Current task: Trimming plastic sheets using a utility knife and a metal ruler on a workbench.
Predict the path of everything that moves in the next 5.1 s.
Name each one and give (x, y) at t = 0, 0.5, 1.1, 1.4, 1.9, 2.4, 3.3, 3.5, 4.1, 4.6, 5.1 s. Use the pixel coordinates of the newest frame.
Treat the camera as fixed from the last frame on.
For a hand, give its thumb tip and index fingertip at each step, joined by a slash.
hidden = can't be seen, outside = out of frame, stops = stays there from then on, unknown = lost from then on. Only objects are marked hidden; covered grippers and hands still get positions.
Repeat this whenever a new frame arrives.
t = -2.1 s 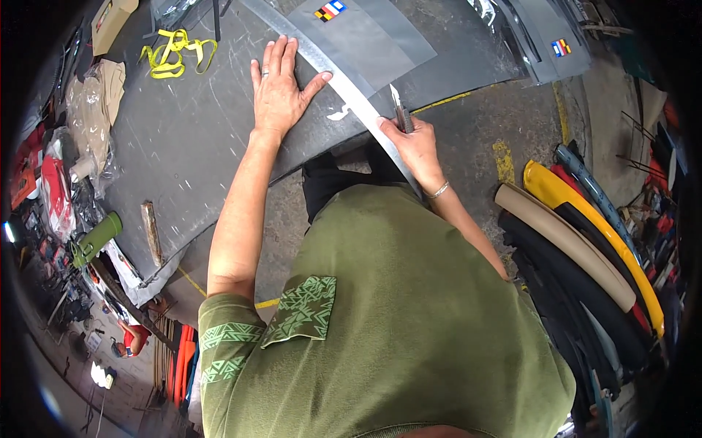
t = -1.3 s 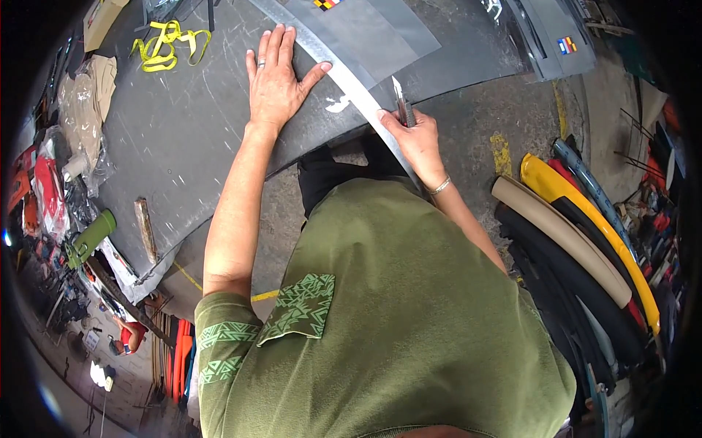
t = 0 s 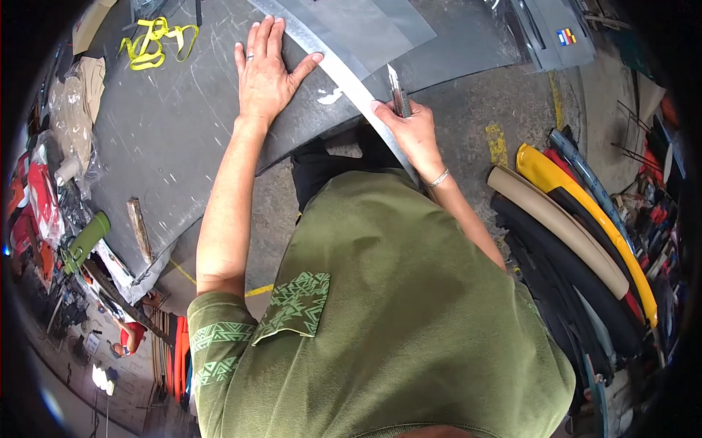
long metal ruler: (327, 59) (327, 60) (330, 61) (332, 61) (340, 64) (329, 67) (319, 56) (311, 57) (318, 60) (322, 57) (328, 60)
utility knife: (399, 93) (399, 93) (433, 87) (366, 40) (375, 3) (484, 41) (476, 187) (495, 162) (508, 145) (519, 131) (447, 97)
left hand: (326, 60)/(283, 20) (326, 60)/(283, 20) (328, 56)/(285, 16) (331, 52)/(286, 12) (332, 61)/(290, 15) (327, 63)/(282, 14) (317, 52)/(274, 6) (313, 54)/(272, 6) (316, 57)/(273, 9) (312, 56)/(274, 7) (324, 60)/(283, 12)
right hand: (376, 107)/(385, 115) (375, 107)/(386, 116) (409, 90)/(423, 90) (381, 62)/(380, 27) (371, 13)/outside (471, 52)/(474, 51) (474, 194)/(477, 199) (492, 169)/(495, 170) (516, 150)/(516, 154) (516, 136)/(520, 139) (440, 102)/(442, 106)

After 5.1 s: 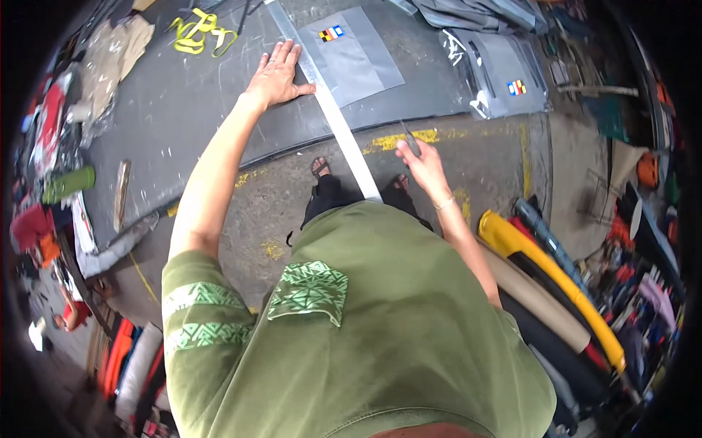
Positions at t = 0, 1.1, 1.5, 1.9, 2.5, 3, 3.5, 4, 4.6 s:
long metal ruler: (321, 93) (325, 99) (326, 97) (327, 98) (330, 109) (330, 109) (330, 109) (327, 105) (335, 101)
utility knife: (410, 140) (372, 140) (373, 137) (360, 102) (316, 57) (317, 58) (315, 57) (311, 57) (329, 76)
left hand: (318, 92)/(300, 46) (319, 96)/(296, 49) (321, 95)/(297, 48) (323, 96)/(301, 48) (321, 91)/(304, 51) (321, 91)/(304, 51) (320, 90)/(304, 52) (316, 84)/(304, 47) (337, 91)/(320, 45)
right hand: (403, 142)/(405, 149) (352, 136)/(357, 144) (355, 136)/(362, 143) (359, 116)/(368, 91) (329, 74)/(324, 49) (330, 73)/(324, 48) (328, 72)/(322, 47) (324, 65)/(321, 45) (342, 91)/(335, 65)

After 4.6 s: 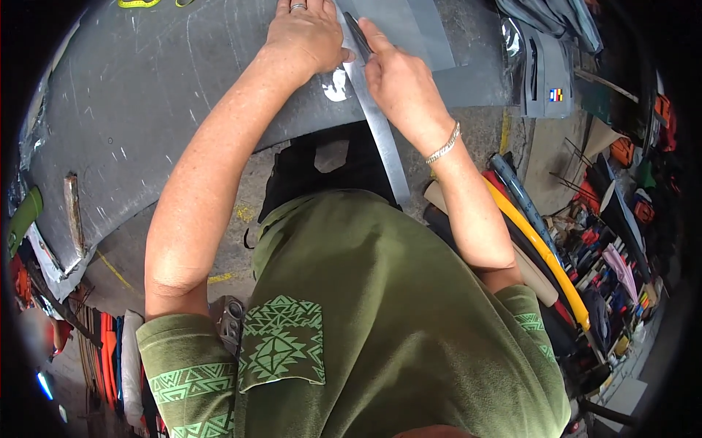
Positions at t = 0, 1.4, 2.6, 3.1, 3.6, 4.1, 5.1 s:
long metal ruler: (354, 68) (346, 64) hidden (325, 71) (345, 69) (351, 65) (331, 29)
utility knife: (358, 37) (504, 88) (354, 49) (335, 51) (355, 54) (360, 46) (387, 138)
left hand: (358, 55)/outside (335, 52)/outside unknown
right hand: (376, 62)/(368, 24) (506, 98)/(517, 82) outside outside outside outside (381, 145)/(400, 140)

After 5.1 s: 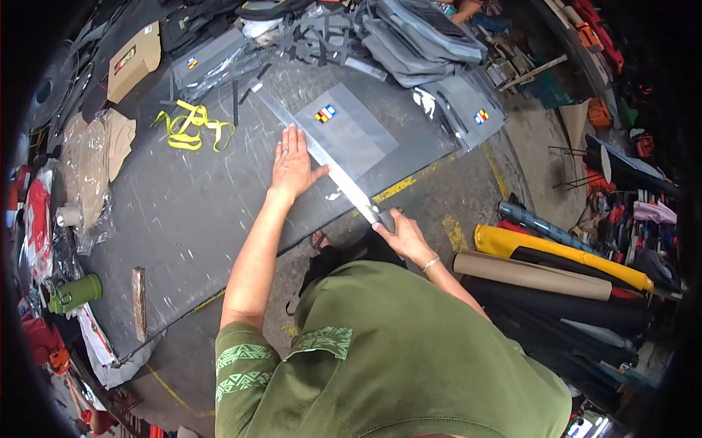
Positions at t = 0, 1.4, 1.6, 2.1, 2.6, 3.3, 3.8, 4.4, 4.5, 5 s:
long metal ruler: (319, 154) (374, 132) (357, 136) (314, 153) (324, 165) stops
utility knife: (384, 220) (433, 217) (420, 215) (376, 224) (367, 218) (369, 218) (371, 214) stops
gray panel with flag patch and clear plastic cover: (343, 131) (340, 134) (351, 135) (361, 132) stops
left hand: (334, 169)/(301, 129) (324, 164)/(296, 140) (325, 165)/(302, 136) (312, 156)/(290, 129) (322, 161)/(302, 132) (320, 161)/(301, 134) (322, 164)/(302, 136) (322, 164)/(304, 135) (322, 164)/(304, 135) (326, 168)/(301, 134)
right hand: (380, 226)/(394, 218) (421, 213)/(425, 221) (407, 210)/(411, 215) (368, 221)/(378, 221) (361, 220)/(370, 220) (361, 218)/(367, 216) (363, 212)/(369, 214) stops

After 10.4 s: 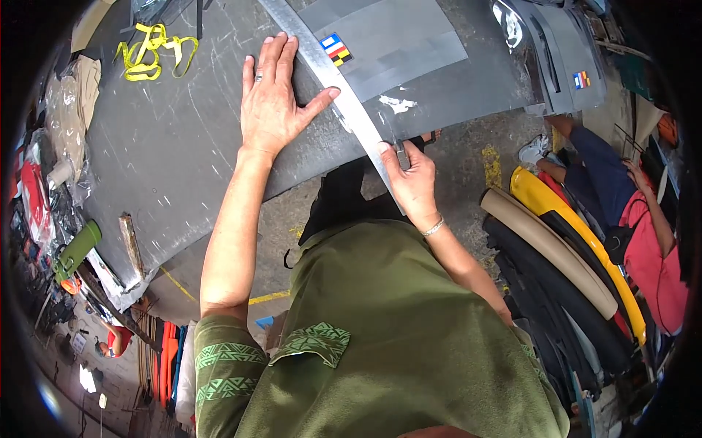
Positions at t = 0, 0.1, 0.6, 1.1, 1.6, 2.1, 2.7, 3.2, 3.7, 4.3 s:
long metal ruler: (332, 80) (332, 80) (333, 81) (332, 81) (332, 82) (334, 83) (340, 88) (343, 92) (345, 94) (349, 97)
utility knife: (400, 152) (400, 152) (400, 156) (401, 154) (402, 154) (401, 151) (401, 151) (401, 151) (402, 150) (417, 143)
right hand: (384, 147)/(394, 155) (384, 148)/(395, 156) (384, 149)/(391, 154) (381, 148)/(398, 161) (382, 148)/(397, 159) (384, 147)/(396, 156) (383, 145)/(394, 153) (383, 145)/(393, 152) (383, 145)/(394, 154) (409, 153)/(421, 127)

